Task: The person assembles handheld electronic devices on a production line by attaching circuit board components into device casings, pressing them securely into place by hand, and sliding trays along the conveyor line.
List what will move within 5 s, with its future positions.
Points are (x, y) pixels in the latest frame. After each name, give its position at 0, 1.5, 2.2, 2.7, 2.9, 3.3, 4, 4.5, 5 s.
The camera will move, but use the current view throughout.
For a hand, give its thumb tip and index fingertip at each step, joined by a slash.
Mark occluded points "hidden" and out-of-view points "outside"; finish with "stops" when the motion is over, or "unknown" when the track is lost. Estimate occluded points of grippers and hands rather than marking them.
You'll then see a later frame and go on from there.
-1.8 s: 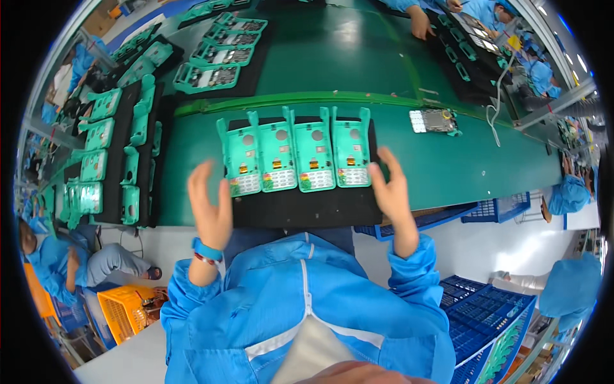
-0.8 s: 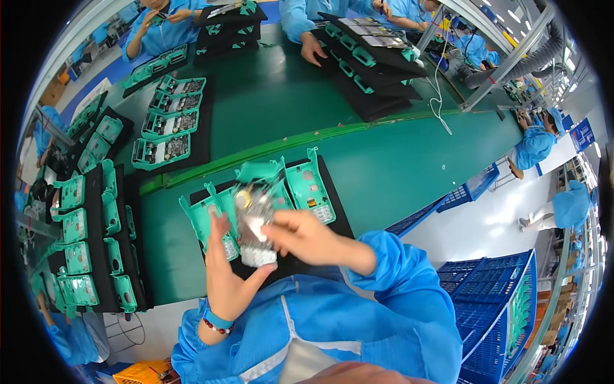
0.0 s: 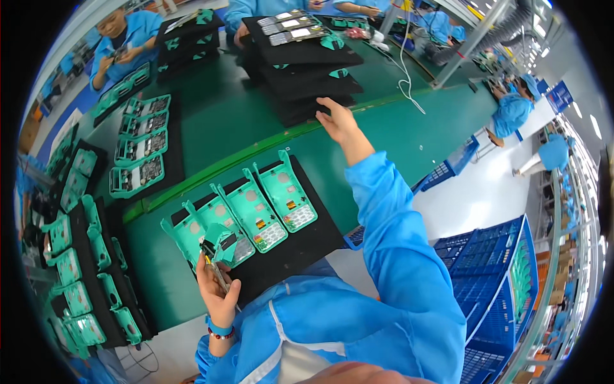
circuit board with green end cap: (216, 264) (216, 273) (215, 272) (218, 294) (220, 297) (229, 301) (228, 298) (225, 303) (230, 298)
circuit board with green end cap: (301, 36) (393, 93) (409, 123) stops
circuit board with green end cap: (292, 26) (373, 71) (394, 91) stops
circuit board with green end cap: (283, 17) (356, 53) (373, 69) stops
stack of black foam trays: (302, 69) (370, 116) (369, 129) stops
left hand: (240, 282)/(202, 251) (235, 285)/(200, 254) (251, 281)/(213, 246) (265, 294)/(216, 259) (267, 300)/(223, 261) (279, 310)/(240, 266) (263, 299)/(236, 275) (249, 294)/(243, 286) (262, 300)/(254, 292)
right hand: (318, 100)/(321, 101) (403, 158)/(396, 155) (409, 201)/(413, 217) (261, 270)/(246, 249) (262, 276)/(252, 262) (259, 276)/(259, 270) (270, 280)/(262, 259) (266, 281)/(259, 262) (259, 292)/(264, 273)

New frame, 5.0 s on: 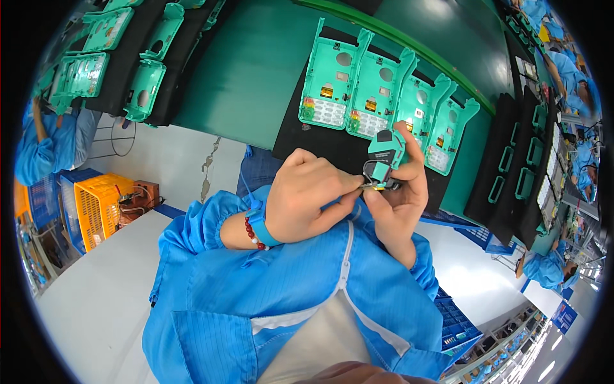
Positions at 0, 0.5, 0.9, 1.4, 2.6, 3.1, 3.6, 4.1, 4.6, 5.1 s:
circuit board with green end cap: (372, 178) (349, 193) (386, 136) (329, 98) (316, 89) (322, 97) (321, 99) hidden hidden hidden
green device casing with keypad: (331, 82) (331, 82) (331, 82) (309, 94) (318, 93) (322, 98) (321, 98) (303, 134) (312, 147) (337, 152)
left hand: (348, 196)/(359, 183) (344, 177)/(358, 154) (309, 134)/(319, 116) (301, 159)/(301, 151) (295, 157)/(313, 137) (308, 156)/(329, 129) (313, 151)/(329, 127) (215, 117)/(252, 98) (240, 135)/(266, 123) (254, 134)/(287, 125)
right hand: (365, 189)/(387, 175) (370, 237)/(426, 152) (416, 142)/(441, 99) (333, 72)/(360, 34) (312, 57)/(339, 30) (302, 64)/(335, 39) (299, 59)/(330, 24) (331, 144)/(371, 83) (322, 156)/(367, 107) (346, 162)/(374, 118)

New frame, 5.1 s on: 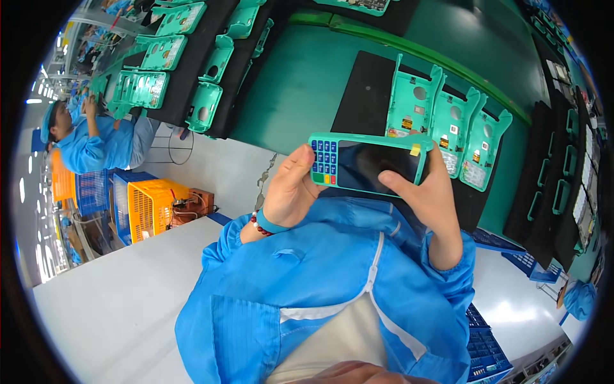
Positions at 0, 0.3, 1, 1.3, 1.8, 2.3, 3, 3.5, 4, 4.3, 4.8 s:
circuit board with green end cap: (586, 211) (586, 211) (586, 211) (586, 211) (586, 211) (586, 211) (578, 204) (512, 201) (396, 175) (404, 183) (401, 195)
green device casing with keypad: (368, 165) (363, 175) (350, 168) (348, 166) (352, 169) (354, 111) stops
left hand: (299, 149)/(329, 142) (285, 177)/(311, 160) (270, 158)/(300, 141) (290, 167)/(318, 159) (293, 166)/(323, 166) (340, 165)/(355, 145) (332, 170)/(350, 155) (374, 199)/(384, 155) (394, 189)/(398, 144) (398, 208)/(397, 151) (402, 223)/(405, 171)
right hand: (380, 176)/(408, 135) (367, 202)/(407, 140) (352, 196)/(403, 130) (352, 193)/(394, 139) (353, 197)/(406, 139) (444, 203)/(454, 188) (584, 226)/(576, 215) (499, 210)/(494, 207) (441, 194)/(468, 167) (419, 197)/(430, 180) (426, 187)/(433, 187)

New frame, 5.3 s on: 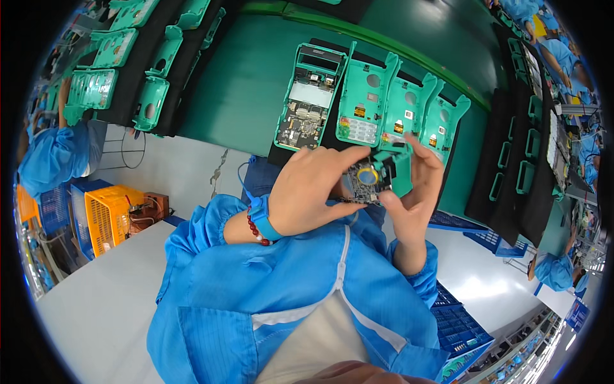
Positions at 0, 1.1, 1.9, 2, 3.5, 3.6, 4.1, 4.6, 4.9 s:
circuit board with green end cap: (360, 180) (381, 124) (358, 119) (357, 120) hidden hidden (363, 119) (357, 108) (357, 108)
circuit board with green end cap: (558, 161) (558, 161) (558, 161) (558, 161) (558, 161) (558, 161) (558, 161) (558, 161) (528, 137)
green device casing with keypad: (364, 102) (352, 115) (357, 122) (356, 123) (322, 156) (335, 151) (363, 120) (358, 109) (358, 109)
left hand: (353, 205)/(368, 148) (331, 178)/(338, 171) (327, 175)/(348, 161) (327, 175)/(348, 160) (255, 156)/(282, 140) (261, 148)/(291, 134) (340, 176)/(354, 159) (334, 166)/(345, 153) (339, 175)/(350, 140)
right hand: (381, 191)/(421, 147) (405, 129)/(430, 101) (351, 83)/(372, 54) (352, 83)/(372, 56) (351, 173)/(376, 129) (372, 161)/(384, 127) (434, 196)/(441, 176) (560, 182)/(548, 177) (542, 166)/(526, 174)

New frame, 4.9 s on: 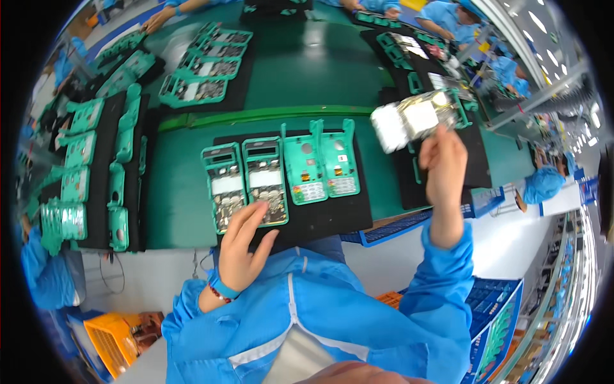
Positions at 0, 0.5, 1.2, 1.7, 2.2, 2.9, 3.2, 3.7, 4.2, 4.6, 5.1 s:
circuit board with green end cap: (416, 117) (281, 216) (281, 227) (288, 238) (297, 233) (302, 235) (345, 215) (318, 186) (311, 188) (310, 185) (307, 199)
green device casing with keypad: (304, 167) (304, 167) (304, 167) (304, 167) (304, 167) (304, 167) (304, 167) (300, 184) (310, 187) (310, 186) (307, 200)
left hand: (274, 233)/(267, 204) (292, 237)/(280, 200) (297, 255)/(269, 199) (302, 263)/(291, 217) (298, 256)/(288, 215) (303, 260)/(302, 219) (317, 226)/(322, 203) (303, 236)/(305, 229) (302, 235)/(313, 216) (307, 236)/(316, 216) (306, 242)/(319, 226)
right hand: (441, 130)/(431, 147) (328, 203)/(325, 184) (314, 232)/(310, 218) (315, 221)/(314, 218) (321, 241)/(334, 207) (328, 271)/(343, 198) (369, 222)/(379, 178) (331, 180)/(341, 150) (302, 176)/(318, 148) (302, 157)/(310, 129) (340, 151)/(344, 126)

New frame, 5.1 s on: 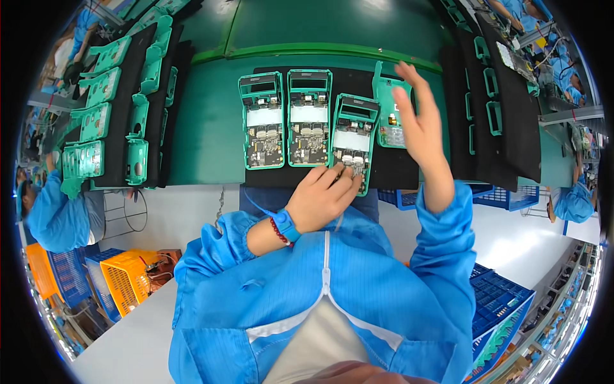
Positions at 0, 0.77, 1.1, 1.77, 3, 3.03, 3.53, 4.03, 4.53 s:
circuit board with green end cap: (352, 144) hidden hidden (363, 115) (344, 106) stops
circuit board with green end cap: (515, 60) (515, 60) (515, 60) (515, 60) (334, 165) (332, 166) (337, 177) (342, 180) (351, 193)
green device casing with keypad: (352, 145) (335, 167) (348, 165) (361, 117) (344, 106) stops
left hand: (343, 192)/(360, 176) (262, 175)/(292, 161) (272, 179)/(299, 162) (340, 171)/(358, 153) (342, 174)/(331, 125) (339, 175)/(330, 125) (343, 203)/(334, 139) (346, 203)/(341, 146) (339, 180)/(340, 162)
right hand: (394, 97)/(400, 71) (335, 180)/(363, 139) (362, 167)/(370, 136) (515, 134)/(520, 116) (359, 189)/(375, 146) (370, 182)/(388, 147) (360, 186)/(359, 170) (373, 166)/(369, 167) (384, 189)/(385, 179)

